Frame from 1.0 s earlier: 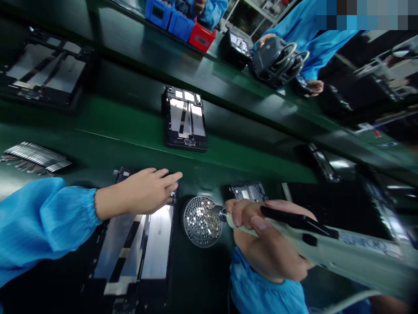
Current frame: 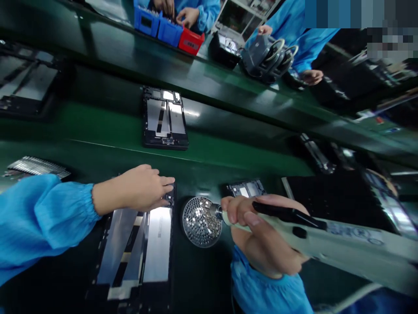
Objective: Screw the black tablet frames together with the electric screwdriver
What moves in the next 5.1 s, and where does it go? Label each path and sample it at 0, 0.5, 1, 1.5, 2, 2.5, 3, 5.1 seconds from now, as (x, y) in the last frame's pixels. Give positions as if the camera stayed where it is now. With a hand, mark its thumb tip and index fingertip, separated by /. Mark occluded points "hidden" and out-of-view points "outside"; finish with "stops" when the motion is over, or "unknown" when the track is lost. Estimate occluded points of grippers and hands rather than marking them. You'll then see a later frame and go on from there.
white electric screwdriver: (312, 237) (244, 226) (221, 218) (218, 212) (248, 224) (245, 220) (220, 243) (339, 232)
black tablet frame: (134, 249) (134, 249) (134, 249) (134, 249) (134, 249) (134, 249) (134, 249) (147, 84)
right hand: (248, 213)/(267, 201) (197, 214)/(201, 197) (190, 210)/(189, 193) (189, 205)/(189, 196) (211, 214)/(212, 201) (209, 212)/(211, 200) (194, 231)/(191, 216) (278, 205)/(290, 195)

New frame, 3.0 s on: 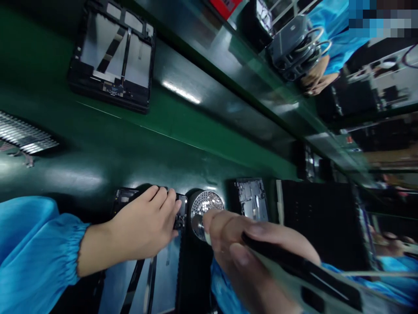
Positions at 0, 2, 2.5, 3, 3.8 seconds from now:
white electric screwdriver: (307, 283) (382, 255) (363, 222) outside outside
black tablet frame: (115, 54) (115, 54) (130, 154) (142, 234) (147, 257)
left hand: (178, 228)/(180, 201) (164, 71)/(158, 52) unknown
right hand: (236, 245)/(253, 235) (325, 219)/(335, 209) (352, 216)/(341, 185) (361, 246)/(378, 217) (353, 244)/(389, 224)

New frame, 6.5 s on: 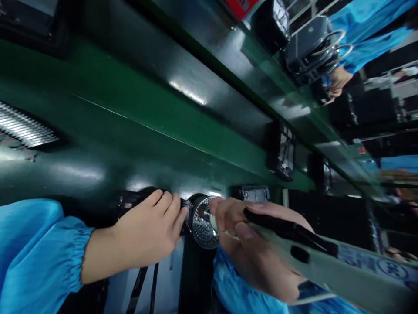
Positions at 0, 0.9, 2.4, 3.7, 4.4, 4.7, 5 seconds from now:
white electric screwdriver: (317, 260) (318, 255) (316, 306) (264, 284) outside outside (362, 244)
black tablet frame: (147, 263) (147, 263) (147, 263) (147, 263) (203, 151) (248, 61) hidden
right hand: (232, 219)/(256, 209) (250, 226)/(273, 214) (231, 254)/(246, 247) (218, 253)/(230, 248) (350, 252)/(397, 240) (371, 246)/(394, 230) (347, 226)/(344, 203)

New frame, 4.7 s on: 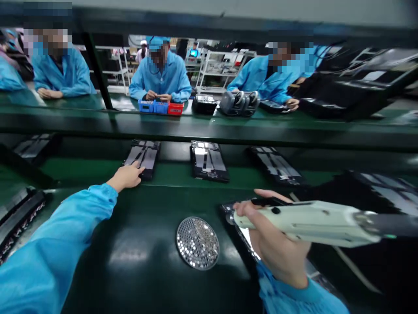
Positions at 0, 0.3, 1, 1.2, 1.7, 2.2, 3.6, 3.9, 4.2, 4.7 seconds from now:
white electric screwdriver: (304, 222) (270, 210) (296, 215) (297, 217) (268, 211) (272, 214) hidden (257, 204) (251, 211) (215, 216)
black tablet frame: (142, 159) (98, 154) stops
black tablet frame: (209, 161) (209, 161) (171, 183) (142, 238) (139, 257) stops
left hand: (146, 181)/(146, 172) (188, 178)/(189, 169) (148, 196)/(158, 187) (118, 262)/(132, 242) unknown
right hand: (243, 204)/(256, 191) (239, 199)/(244, 187) (252, 203)/(254, 189) (248, 206)/(255, 192) (238, 204)/(239, 193) (234, 206)/(238, 194) unknown

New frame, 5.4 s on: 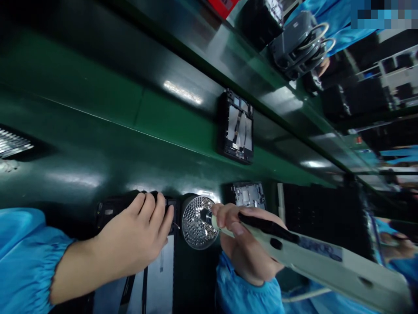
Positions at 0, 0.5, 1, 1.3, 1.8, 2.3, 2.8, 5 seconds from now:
white electric screwdriver: (300, 251) (302, 252) (312, 265) (295, 274) (259, 248) (255, 245) (307, 258) (227, 271)
right hand: (235, 223)/(249, 214) (234, 223)/(247, 213) (242, 233)/(262, 220) (222, 235)/(242, 224) (205, 223)/(216, 206) (195, 215)/(203, 211) (242, 230)/(260, 217) (193, 251)/(191, 248)

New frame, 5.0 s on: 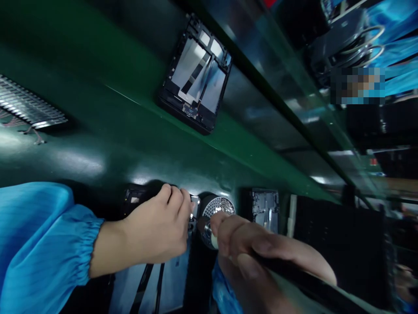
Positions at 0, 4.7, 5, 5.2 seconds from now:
white electric screwdriver: (307, 288) hidden outside hidden
small black wired component: hidden hidden (87, 120) (176, 144)
left hand: (186, 230)/(191, 205) (59, 136)/(51, 110) (113, 136)/(107, 119) (181, 154)/(178, 139)

